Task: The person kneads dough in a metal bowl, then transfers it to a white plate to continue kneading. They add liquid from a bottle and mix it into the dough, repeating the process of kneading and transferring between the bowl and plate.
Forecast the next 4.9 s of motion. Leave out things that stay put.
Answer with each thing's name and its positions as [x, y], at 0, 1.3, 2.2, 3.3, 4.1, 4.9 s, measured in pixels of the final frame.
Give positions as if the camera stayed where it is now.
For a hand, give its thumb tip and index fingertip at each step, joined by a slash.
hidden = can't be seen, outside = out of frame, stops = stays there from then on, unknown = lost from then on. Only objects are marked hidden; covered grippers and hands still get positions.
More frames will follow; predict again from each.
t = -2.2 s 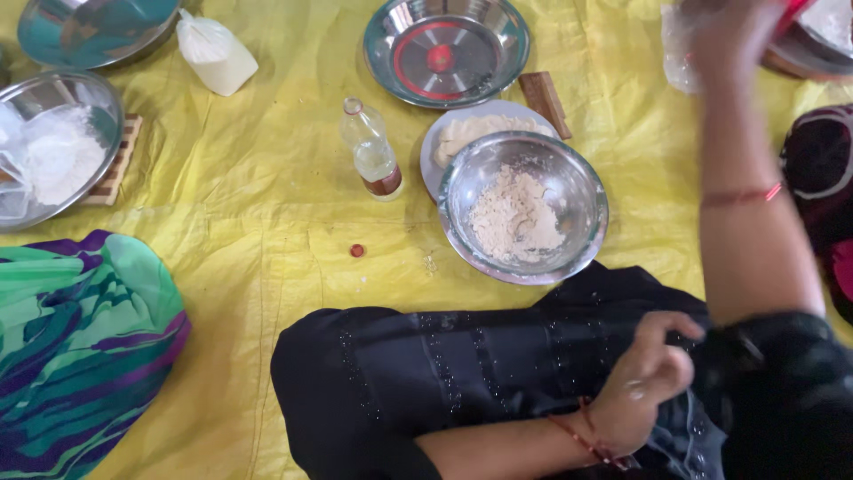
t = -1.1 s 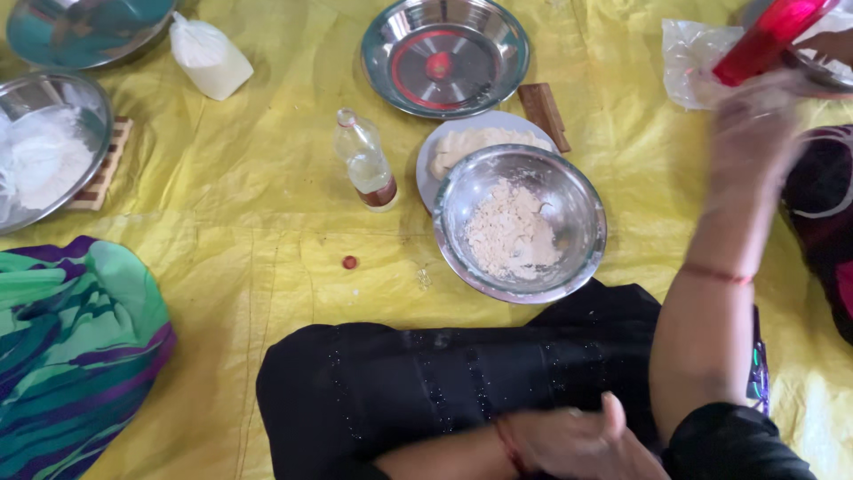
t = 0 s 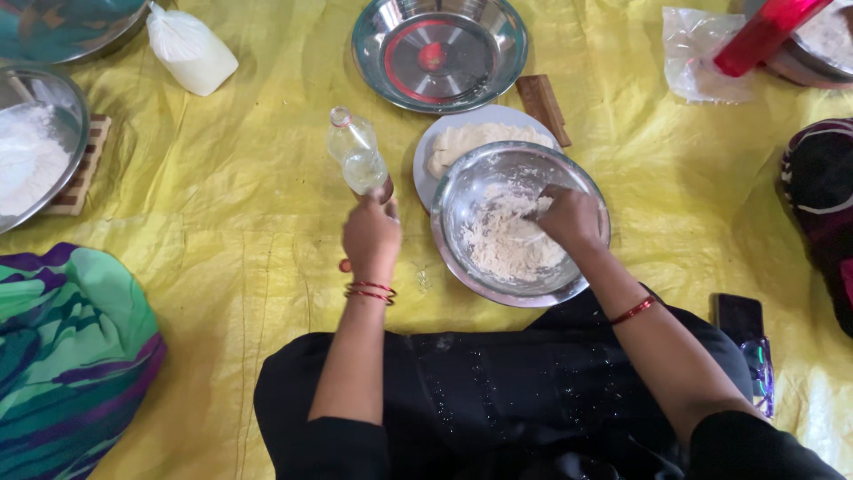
clear plastic bottle with maroon label: [361, 160] [413, 178] [418, 170] [399, 156] [367, 166] [370, 170]
left hand: [395, 206]/[377, 197] [426, 179]/[439, 151] [433, 171]/[449, 150] [417, 182]/[388, 142] [392, 169]/[345, 150] [400, 205]/[348, 193]
right hand: [524, 223]/[538, 199] [546, 187]/[536, 184] [523, 193]/[513, 190] [545, 166]/[537, 162] [552, 214]/[541, 214] [518, 209]/[525, 188]

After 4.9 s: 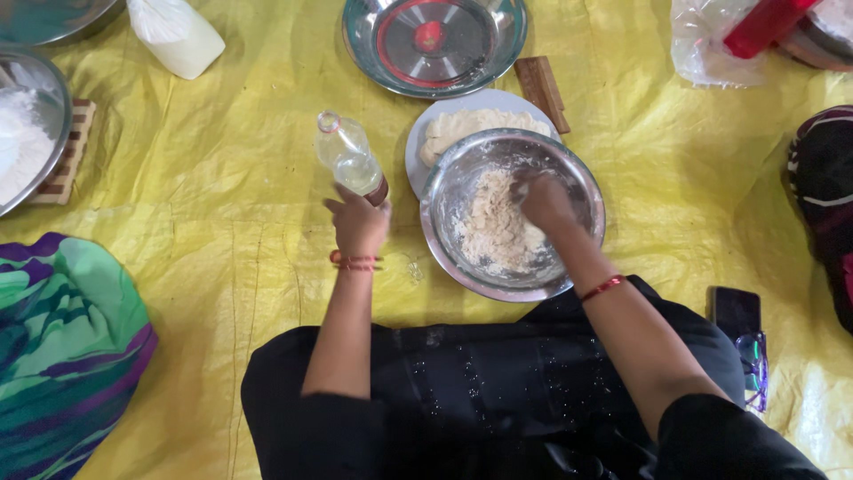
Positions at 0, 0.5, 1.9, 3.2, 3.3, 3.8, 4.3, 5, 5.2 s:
small lump of dough: [497, 223] [502, 232] [524, 212] [493, 219] [503, 229] [506, 237] [517, 240] [506, 233] [519, 240]
left hand: [386, 197]/[333, 185] [443, 222]/[424, 195] [449, 228]/[438, 194] [447, 224]/[439, 192] [446, 225]/[439, 193] [444, 228]/[437, 195] stops
right hand: [507, 200]/[514, 178] [522, 251]/[504, 221] [539, 229]/[516, 218] [512, 243]/[501, 235] [526, 260]/[513, 250] [521, 246]/[511, 243] [539, 245]/[533, 243] [512, 227]/[498, 211] [524, 251]/[503, 246]

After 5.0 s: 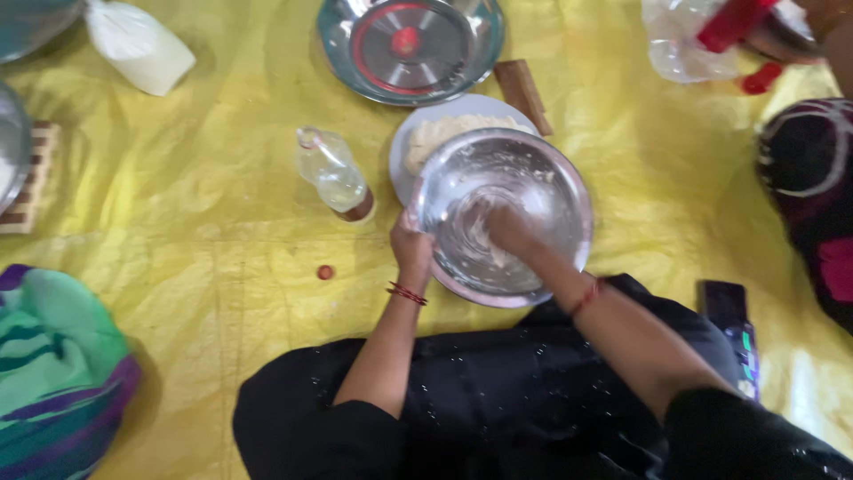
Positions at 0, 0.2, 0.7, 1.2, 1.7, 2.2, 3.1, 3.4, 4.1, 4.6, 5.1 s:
small lump of dough: [496, 235] [508, 243] [496, 222] [492, 185] [473, 223] [520, 230] [490, 207] [477, 212] [485, 241] stops
left hand: [429, 233]/[424, 204] [429, 234]/[421, 204] [430, 233]/[423, 202] [432, 233]/[426, 205] [432, 236]/[425, 207] [435, 237]/[428, 206] [433, 237]/[429, 208] [429, 234]/[428, 207] [430, 235]/[425, 206] [430, 228]/[421, 201] [419, 203]/[425, 195]
right hand: [500, 227]/[485, 212] [514, 252]/[492, 247] [512, 232]/[501, 199] [506, 212]/[506, 177] [500, 207]/[490, 204] [542, 225]/[527, 219] [519, 231]/[514, 221] [507, 240]/[489, 242] [510, 216]/[498, 209] [494, 210]/[489, 195] [454, 216]/[451, 205]

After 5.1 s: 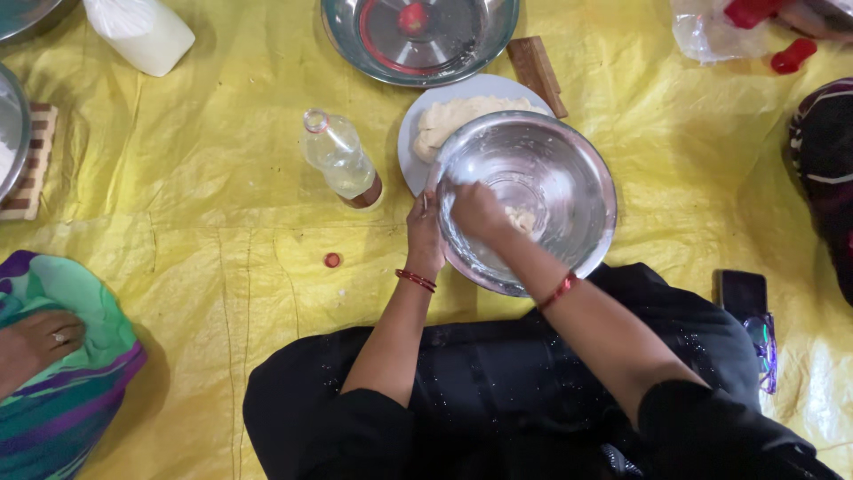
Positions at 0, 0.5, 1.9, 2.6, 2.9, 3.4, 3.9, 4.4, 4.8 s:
steel mixing bowl: [522, 203] [524, 212] [526, 205] [526, 205] [522, 202] [523, 206] [523, 208] [547, 218] [670, 198]
small lump of dough: [517, 221] [517, 221] [517, 221] [517, 221] [517, 221] [509, 249] [513, 215] [531, 225] [673, 201]
left hand: [431, 192]/[437, 184] [455, 210]/[451, 188] [454, 217]/[445, 187] [452, 212]/[445, 189] [451, 217]/[443, 189] [449, 214]/[444, 189] [446, 220]/[439, 194] [472, 217]/[470, 207] [606, 209]/[585, 185]
right hand: [466, 206]/[463, 195] [565, 235]/[547, 227] [556, 237]/[561, 237] [542, 237]/[542, 238] [521, 180]/[518, 177] [524, 255]/[499, 250] [527, 241]/[506, 240] [550, 216]/[537, 208] [684, 175]/[686, 162]

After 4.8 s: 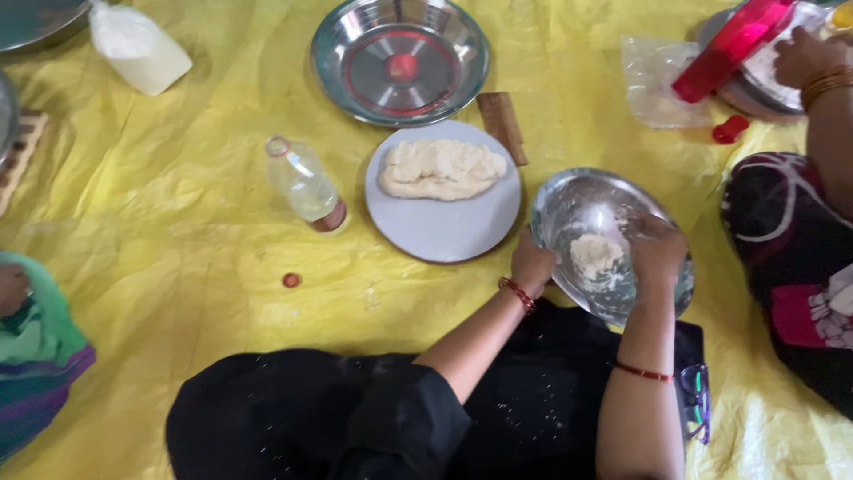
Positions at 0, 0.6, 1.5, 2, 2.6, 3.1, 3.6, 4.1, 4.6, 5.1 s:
steel mixing bowl: [612, 247] [638, 244] stops
large piece of dough: [443, 169] [443, 169] [443, 169] [443, 169] [443, 169] [443, 169] [452, 170] [452, 174] [460, 181] [454, 184]
left hand: [554, 252]/[537, 228] [457, 273]/[461, 243] [226, 449]/[228, 405] [360, 362]/[357, 341] [303, 388]/[287, 379] [187, 311]/[203, 285] [429, 160]/[411, 140] [447, 201]/[430, 195] [452, 191]/[441, 164] [45, 27]/outside
right hand: [626, 226]/[629, 215] [747, 257]/[744, 254] [778, 171]/[776, 156] [750, 127]/[743, 101] [836, 143]/[838, 146] [668, 158]/[655, 161] [475, 167]/[503, 159] [460, 183]/[451, 148] [474, 206]/[457, 186] [592, 200]/[591, 185]

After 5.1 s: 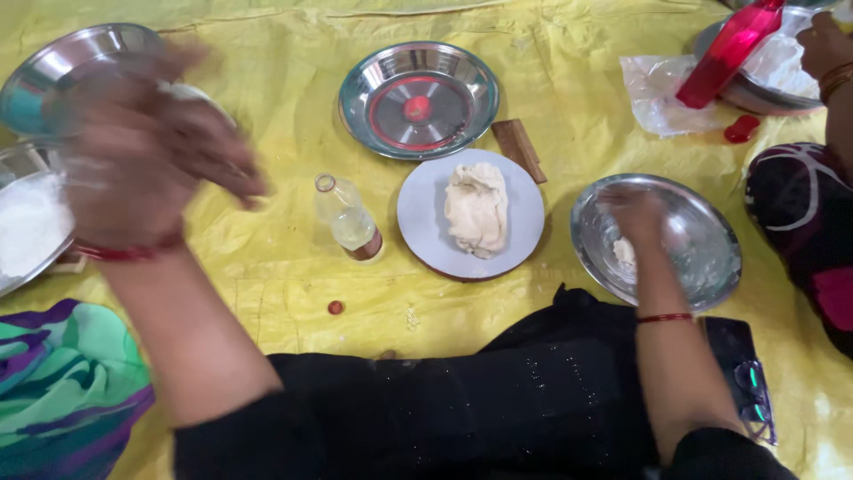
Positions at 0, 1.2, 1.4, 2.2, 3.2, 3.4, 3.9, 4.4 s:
steel mixing bowl: [656, 244] [641, 227] [620, 221] [619, 212] stops
small lump of dough: [626, 252] [627, 238] [611, 237] [578, 155] [488, 205] hidden hidden hidden
large piece of dough: [476, 208] [476, 208] [476, 208] [476, 208] [479, 226] [466, 223] [460, 176] [444, 192]
left hand: [178, 111]/[235, 80] [556, 276]/[534, 240] [575, 260]/[557, 248] [578, 271]/[578, 271] [444, 269]/[390, 239] stops
right hand: [608, 207]/[605, 194] [642, 223]/[635, 224] [609, 256]/[615, 223] [571, 195]/[596, 157] [497, 233]/[486, 186] [471, 245]/[458, 193] [468, 179]/[457, 143] [463, 214]/[429, 191]

